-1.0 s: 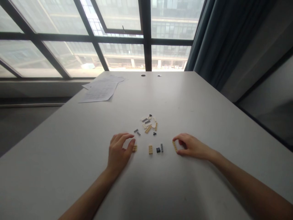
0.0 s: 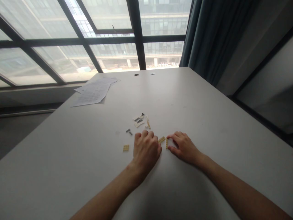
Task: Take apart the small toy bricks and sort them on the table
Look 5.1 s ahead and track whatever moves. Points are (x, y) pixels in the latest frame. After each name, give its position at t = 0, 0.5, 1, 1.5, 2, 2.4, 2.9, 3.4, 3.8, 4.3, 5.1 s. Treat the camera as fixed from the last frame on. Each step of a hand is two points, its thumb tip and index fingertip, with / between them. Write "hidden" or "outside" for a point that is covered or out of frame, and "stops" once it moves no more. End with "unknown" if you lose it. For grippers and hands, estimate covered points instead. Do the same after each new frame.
wide tan plate: (162, 140) (163, 143) (164, 143) (163, 143) (140, 122) (162, 145) stops
narrow tan plate: (149, 124) (149, 124) (149, 124) (149, 124) (149, 124) (149, 124) (149, 124) (149, 124) (149, 124) (151, 123) (161, 148)
left hand: (159, 142)/(156, 144) (160, 148)/(160, 137) (163, 149)/(163, 141) (165, 148)/(164, 140) (135, 120)/(153, 123) (164, 151)/(163, 142) (165, 150)/(164, 140) (149, 130)/(146, 120) (144, 124)/(150, 125) (146, 122)/(148, 125) (156, 152)/(158, 152)
right hand: (169, 147)/(167, 139) (169, 149)/(167, 139) (169, 147)/(166, 139) (170, 146)/(167, 138) (171, 146)/(167, 139) (168, 148)/(166, 140) (168, 149)/(165, 140) (169, 146)/(166, 137) (169, 145)/(167, 138) (170, 144)/(167, 138) (165, 147)/(165, 148)

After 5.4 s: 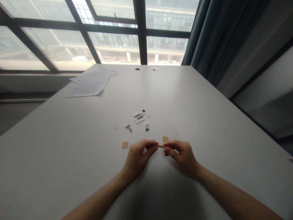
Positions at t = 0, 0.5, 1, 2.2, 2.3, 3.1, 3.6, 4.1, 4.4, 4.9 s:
narrow tan plate: (161, 146) (160, 154) (160, 159) (171, 141) stops
left hand: (156, 147)/(157, 146) (159, 149)/(155, 142) (162, 152)/(157, 149) (167, 169)/(170, 153) stops
right hand: (165, 149)/(164, 147) (165, 164)/(160, 162) (160, 168)/(160, 152) (171, 147)/(170, 136) stops

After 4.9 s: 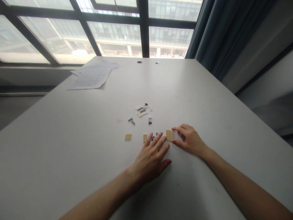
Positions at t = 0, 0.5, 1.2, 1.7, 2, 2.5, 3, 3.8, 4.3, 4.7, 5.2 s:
left hand: (171, 160)/(171, 147) (171, 161)/(171, 147) (167, 154)/(170, 147) (135, 132)/(136, 127) (142, 140)/(140, 130) (143, 144)/(141, 133) stops
right hand: (173, 140)/(172, 130) (173, 140)/(172, 130) (173, 139)/(172, 130) (173, 139)/(172, 130) (174, 138)/(173, 130) (174, 139)/(172, 133) (173, 140)/(171, 134) stops

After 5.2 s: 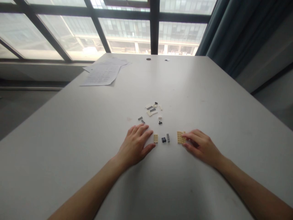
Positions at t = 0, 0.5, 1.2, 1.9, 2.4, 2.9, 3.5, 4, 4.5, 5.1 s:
small gray brick: (140, 119) (140, 119) (140, 119) (140, 119) (140, 118) (139, 119) (145, 148) stops
small gray brick: (143, 122) (143, 122) (143, 122) (143, 122) (143, 122) (143, 122) (143, 122) (143, 122) (143, 123) (153, 154)
left hand: (154, 144)/(153, 133) (154, 144)/(153, 133) (154, 144)/(154, 133) (145, 132)/(144, 125) (140, 119)/(139, 119) (138, 120)/(142, 118) (142, 151)/(147, 147) (144, 151)/(146, 144) stops
right hand: (185, 144)/(182, 138) (185, 144)/(182, 138) (185, 143)/(183, 139) (185, 142)/(183, 133) (185, 141)/(183, 134) (185, 141)/(183, 135) (188, 139)/(185, 133) (150, 125)/(143, 118) (145, 125)/(143, 123) (151, 158)/(157, 157)

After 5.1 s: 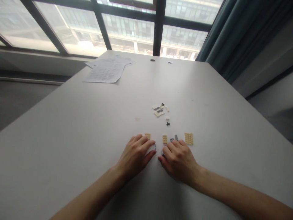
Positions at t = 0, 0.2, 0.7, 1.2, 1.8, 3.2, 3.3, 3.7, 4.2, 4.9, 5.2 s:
small gray brick: (163, 153) (164, 156) (161, 155) (160, 151) (157, 149) stops
wide white brick: (157, 114) (157, 114) (157, 114) (157, 114) (157, 114) (155, 113) (156, 113) (169, 156) (173, 155) (176, 153) (176, 153)
narrow white brick: (168, 109) (168, 109) (168, 109) (168, 109) (168, 109) (168, 109) (168, 109) (168, 109) (168, 109) (166, 108) (174, 111)
left hand: (155, 150)/(156, 144) (155, 151)/(156, 145) (154, 150)/(156, 146) (154, 151)/(156, 147) (155, 150)/(156, 147) (158, 114)/(154, 111) (157, 114)/(154, 112) (168, 160)/(170, 155) (174, 161)/(174, 156) (150, 136)/(148, 130) (156, 146)/(156, 140)
right hand: (160, 158)/(165, 157) (166, 163)/(170, 160) (163, 156)/(163, 157) (161, 155)/(159, 153) (160, 153)/(161, 155) (190, 151)/(188, 153) (190, 150)/(188, 152) (190, 149)/(188, 151) (191, 146)/(190, 148) (167, 111)/(164, 107) (175, 114)/(173, 110)

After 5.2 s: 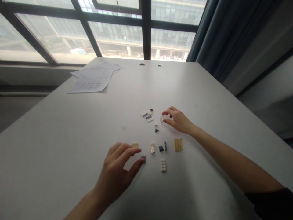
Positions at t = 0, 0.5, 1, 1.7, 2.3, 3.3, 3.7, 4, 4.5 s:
wide white brick: (163, 165) (164, 164) (169, 163) stops
narrow white brick: (162, 117) (175, 167) (173, 163) stops
flat gray tile: (145, 114) (145, 114) (145, 114) (145, 114) hidden (148, 117) (173, 154) (169, 154) hidden
left hand: (141, 159)/(141, 153) (163, 180)/(167, 170) (169, 179)/(172, 169) (151, 141)/(153, 132) (146, 115)/(146, 115) (145, 118)/(146, 119) (171, 157)/(170, 155) (168, 158)/(168, 152) (160, 160)/(162, 160)
right hand: (164, 120)/(162, 116) (177, 172)/(173, 163) (173, 167)/(170, 159) (177, 164)/(173, 157) (176, 166)/(172, 163) (177, 163)/(173, 161) (182, 165)/(178, 152) (179, 166)/(174, 151) (175, 164)/(171, 157)

